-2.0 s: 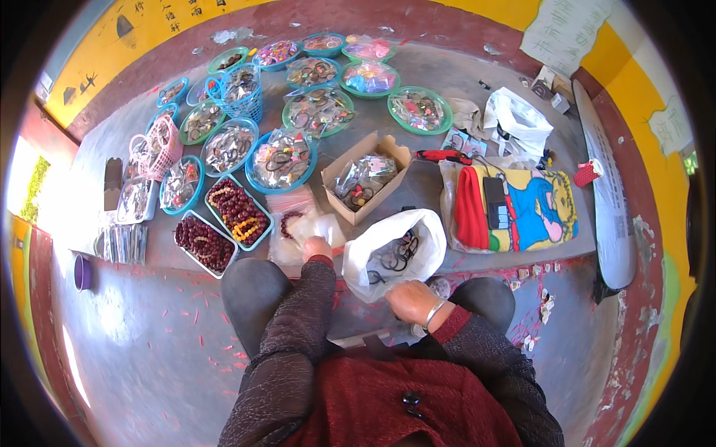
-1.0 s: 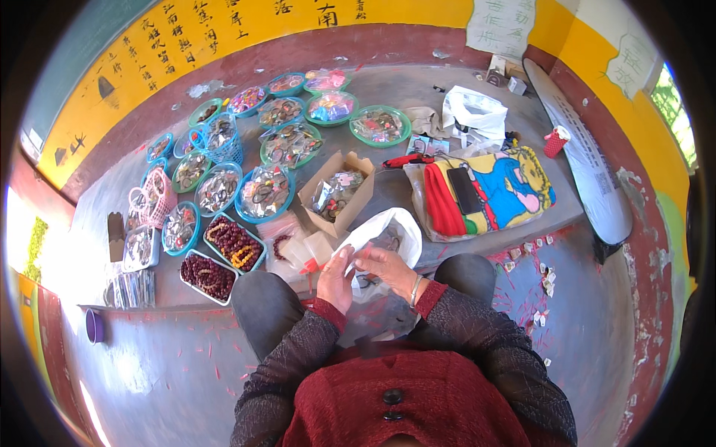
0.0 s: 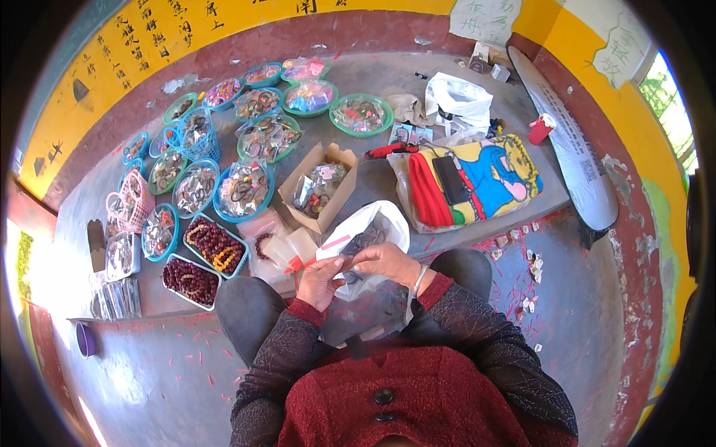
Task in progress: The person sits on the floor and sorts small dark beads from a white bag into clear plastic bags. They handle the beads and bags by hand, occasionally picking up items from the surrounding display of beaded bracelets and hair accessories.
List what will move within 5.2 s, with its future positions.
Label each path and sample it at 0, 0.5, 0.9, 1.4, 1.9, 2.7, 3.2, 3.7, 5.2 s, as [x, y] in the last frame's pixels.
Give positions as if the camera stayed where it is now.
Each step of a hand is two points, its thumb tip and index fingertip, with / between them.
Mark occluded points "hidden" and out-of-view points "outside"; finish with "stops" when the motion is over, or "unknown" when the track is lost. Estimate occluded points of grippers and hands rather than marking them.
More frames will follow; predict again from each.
small clear pouch with pink strip: [340, 256] [348, 261] [351, 264] [353, 266] [355, 268] [337, 264] [345, 265] [355, 273] [354, 279]
left hand: [337, 262]/[343, 259] [342, 265]/[350, 261] [340, 265]/[349, 259] [341, 263]/[349, 258] [344, 269]/[351, 264] [318, 250]/[331, 260] [330, 260]/[342, 256] [345, 269]/[351, 265] [350, 283]/[346, 281]
right hand: [357, 268]/[353, 265] [360, 268]/[359, 267] [360, 272]/[362, 271] [371, 261]/[373, 262] [368, 267]/[368, 266] [363, 264]/[365, 264] [360, 272]/[362, 270] [360, 275]/[364, 273] [364, 292]/[363, 291]

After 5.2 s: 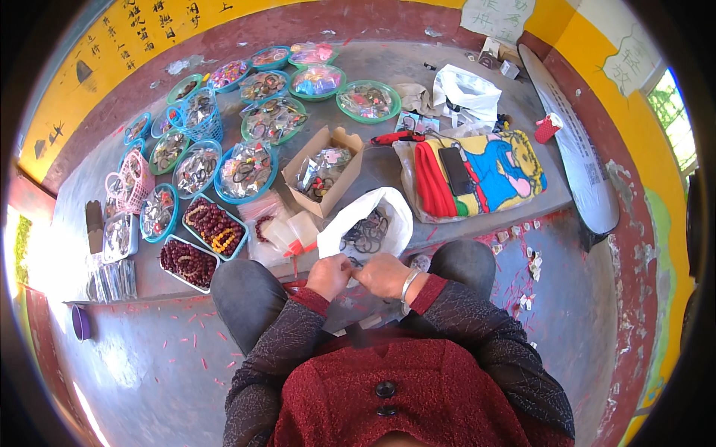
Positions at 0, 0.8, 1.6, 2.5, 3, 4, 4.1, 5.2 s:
small clear pouch with pink strip: [355, 266] [350, 264] [318, 245] [328, 248] [340, 257] [348, 265] [348, 265] [343, 250]
dark hair tie: hidden hidden [360, 244] [360, 241] [346, 253] hidden hidden [346, 253]
left hand: [350, 269]/[346, 268] [346, 260]/[347, 258] [310, 244]/[315, 244] [317, 248]/[321, 250] [336, 262]/[336, 265] [340, 261]/[341, 264] [340, 262]/[342, 264] [330, 243]/[343, 244]
right hand: [364, 279]/[363, 278] [358, 278]/[358, 276] [363, 248]/[362, 248] [370, 232]/[365, 233] [354, 248]/[350, 248] [357, 256]/[357, 255] [357, 256]/[358, 256] [352, 246]/[352, 240]

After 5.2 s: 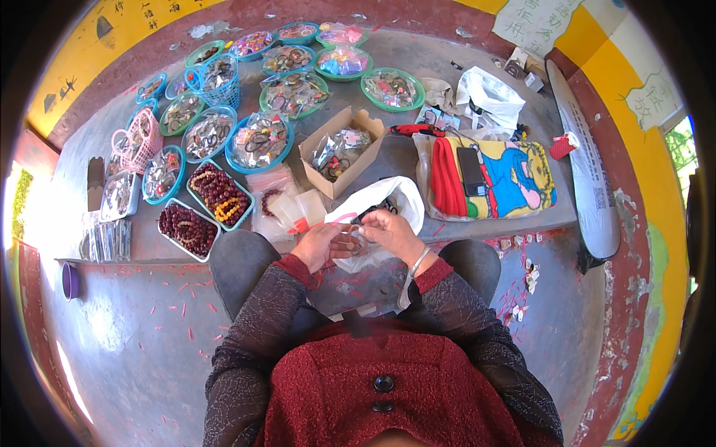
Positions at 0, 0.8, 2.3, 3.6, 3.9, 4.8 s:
small clear pouch with pink strip: [352, 234] [361, 220] [360, 228] [355, 230] [359, 233] [355, 243]
left hand: [339, 225]/[352, 228] [352, 239]/[357, 235] [342, 225]/[350, 224] [335, 220]/[344, 219] [341, 225]/[350, 223] [355, 244]/[359, 236]
right hand: [362, 231]/[362, 225] [374, 214]/[368, 219] [370, 218]/[365, 220] [368, 222]/[364, 225] [369, 217]/[366, 223] [361, 239]/[365, 240]

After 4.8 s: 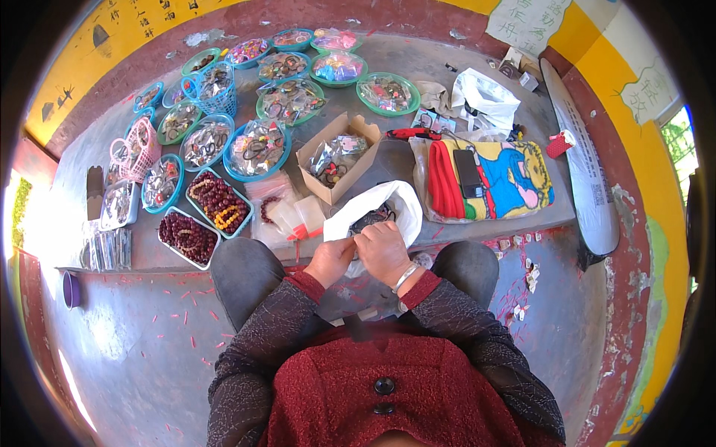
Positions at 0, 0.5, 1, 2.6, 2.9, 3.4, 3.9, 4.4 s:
dark hair tie: hidden hidden hidden [347, 250] [349, 247] [364, 256] stops
left hand: [354, 248]/[358, 241] [353, 246]/[357, 238] [355, 249]/[358, 242] [334, 235]/[344, 233] [334, 232]/[345, 230] [350, 243]/[356, 238] [344, 242]/[355, 235] [350, 241]/[354, 239]
right hand: [360, 244]/[364, 244] [360, 241]/[363, 238] [362, 240]/[366, 240] [520, 248]/[516, 250] [376, 229]/[372, 219] [369, 241]/[366, 239] [376, 241]/[367, 240] [376, 240]/[365, 237]

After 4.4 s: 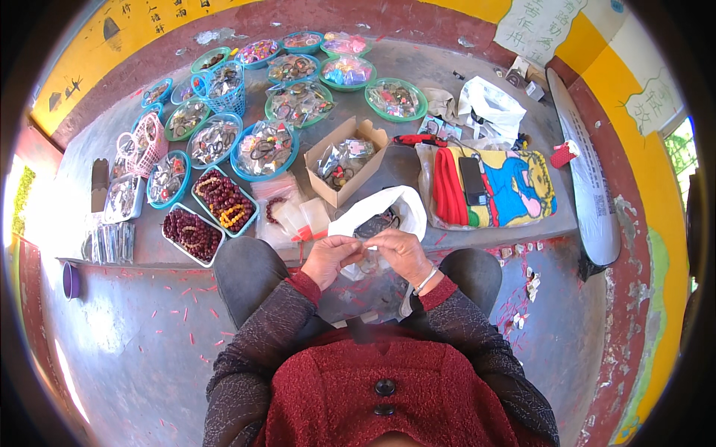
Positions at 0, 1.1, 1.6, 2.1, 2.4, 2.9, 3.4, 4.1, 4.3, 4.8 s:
small clear pouch with pink strip: [365, 257] [358, 248] [366, 253] [354, 251] [348, 194] hidden hidden hidden hidden hidden
dark hair tie: [367, 260] [362, 252] [368, 257] [357, 256] [349, 198] hidden hidden hidden hidden hidden
left hand: [354, 244]/[359, 242] [358, 254]/[362, 237] [356, 254]/[359, 252] [343, 245]/[344, 241] [343, 193]/[344, 193] [311, 223]/[316, 225] [301, 238]/[305, 239] [287, 223]/[285, 222] [290, 221]/[289, 221] [282, 230]/[276, 229]
right hand: [381, 244]/[370, 240] [373, 249]/[372, 245] [375, 249]/[373, 246] [383, 234]/[380, 226] [381, 238]/[376, 236] [372, 248]/[369, 245] [379, 282]/[384, 279] [376, 283]/[379, 283] stops

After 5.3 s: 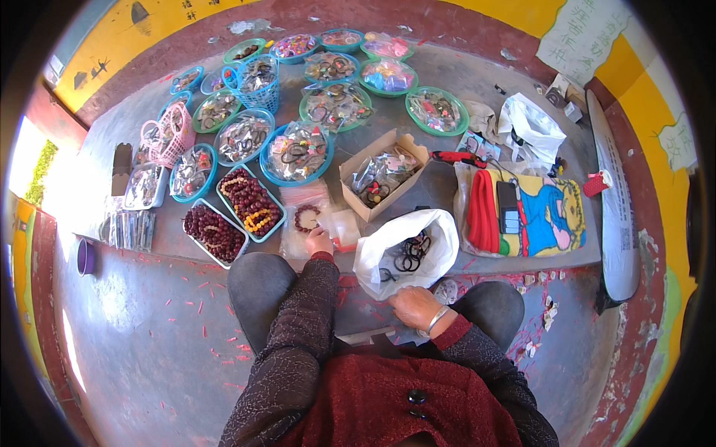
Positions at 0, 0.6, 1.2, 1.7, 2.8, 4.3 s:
small clear pouch with pink strip: [329, 228] [323, 229] [363, 261] [393, 260] [376, 267] [391, 294]
left hand: [326, 229]/[323, 228] [315, 227]/[312, 231] [348, 236]/[349, 241] [355, 252]/[362, 255] [373, 271]/[376, 271] [385, 291]/[391, 285]
right hand: [400, 306]/[400, 307] [398, 307]/[400, 307] [397, 274]/[400, 251] [407, 265]/[400, 267] [392, 280]/[388, 278] [400, 276]/[396, 278]

